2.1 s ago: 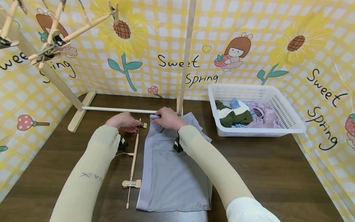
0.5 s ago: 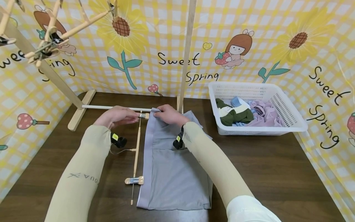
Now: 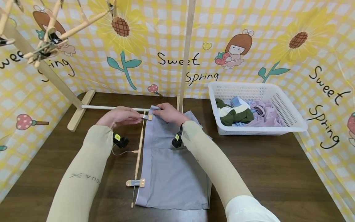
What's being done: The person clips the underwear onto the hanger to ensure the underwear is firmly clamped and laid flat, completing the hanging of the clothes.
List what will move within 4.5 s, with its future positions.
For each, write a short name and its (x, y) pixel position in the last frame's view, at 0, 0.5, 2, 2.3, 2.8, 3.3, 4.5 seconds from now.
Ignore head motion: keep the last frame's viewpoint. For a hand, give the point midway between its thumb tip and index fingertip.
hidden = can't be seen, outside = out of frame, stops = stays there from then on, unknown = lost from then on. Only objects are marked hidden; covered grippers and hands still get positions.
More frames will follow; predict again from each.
grey boxer shorts: (173, 164) (172, 163) (172, 164) (172, 164) (172, 164) (172, 167) (172, 172)
left hand: (136, 116) (138, 113) (133, 119) (131, 136) (126, 161) (126, 171) (119, 171)
right hand: (150, 113) (148, 110) (142, 126) (143, 136) (140, 146) (138, 159) (139, 167)

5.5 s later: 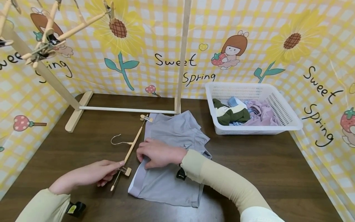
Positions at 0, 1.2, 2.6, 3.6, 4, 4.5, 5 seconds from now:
grey boxer shorts: (169, 169) (170, 166) (170, 164) (170, 163) (169, 163) stops
wooden clip hanger: (133, 146) (140, 143) (141, 142) (142, 140) stops
left hand: (112, 167) (119, 165) (120, 164) (120, 163) (121, 163) (122, 162) (129, 152)
right hand: (139, 164) (137, 164) (136, 162) (137, 160) (133, 158) (133, 156) (133, 151)

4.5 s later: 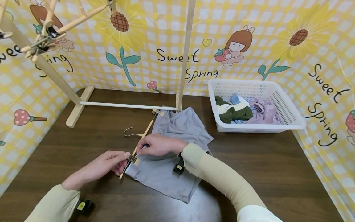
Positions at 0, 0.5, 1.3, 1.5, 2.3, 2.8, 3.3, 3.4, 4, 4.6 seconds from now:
grey boxer shorts: (169, 159) (169, 158) (170, 156) (170, 156) (172, 155) (172, 155) (162, 152) (161, 148) (155, 125) (145, 96)
wooden clip hanger: (143, 136) (144, 136) (142, 137) (142, 137) (142, 138) (140, 138) (139, 131) (138, 128) (140, 104) (138, 72)
left hand: (123, 159) (130, 149) (136, 144) (137, 144) (137, 142) (137, 145) (134, 136) (134, 134) (134, 112) (133, 81)
right hand: (134, 152) (135, 148) (159, 105) (167, 96) (180, 57) (176, 61) stops

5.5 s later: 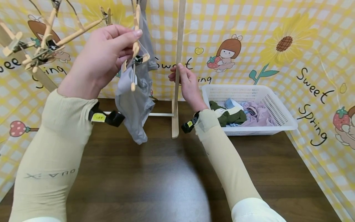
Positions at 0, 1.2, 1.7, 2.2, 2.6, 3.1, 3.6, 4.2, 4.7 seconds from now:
grey boxer shorts: (136, 91) (147, 91) stops
wooden clip hanger: (136, 38) (147, 40) stops
left hand: (135, 39) (127, 29) unknown
right hand: (169, 69) (169, 69) (169, 68) (170, 68) (182, 64) (206, 66) (222, 70) (228, 79) (233, 93)

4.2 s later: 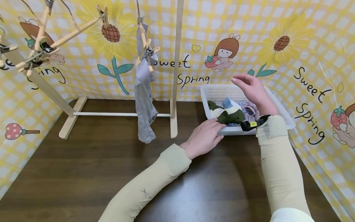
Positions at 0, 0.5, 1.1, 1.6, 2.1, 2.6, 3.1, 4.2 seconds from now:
green briefs with cream waistband: (226, 114) (226, 114) (226, 114) (226, 113) (228, 110) (231, 103) (233, 95) (224, 96)
left hand: (217, 130) (217, 128) (217, 128) (216, 128) (217, 128) (216, 128) (216, 128) (205, 85)
right hand: (226, 78) (231, 93) (233, 106) (233, 113) (231, 102) (233, 85) (237, 71) (223, 70)

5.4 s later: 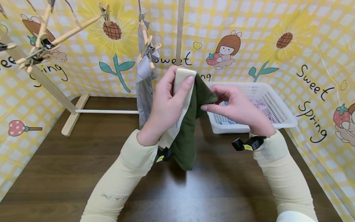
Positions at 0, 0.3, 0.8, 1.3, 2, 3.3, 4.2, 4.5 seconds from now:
green briefs with cream waistband: (187, 117) (188, 117) (186, 119) (183, 151) (172, 184) (168, 174) stops
left hand: (186, 78) (186, 80) (175, 86) (160, 120) (148, 140) (141, 130) (131, 117) (129, 117)
right hand: (197, 105) (189, 109) (198, 106) (195, 136) (175, 151) (178, 131) (178, 91) (176, 79)

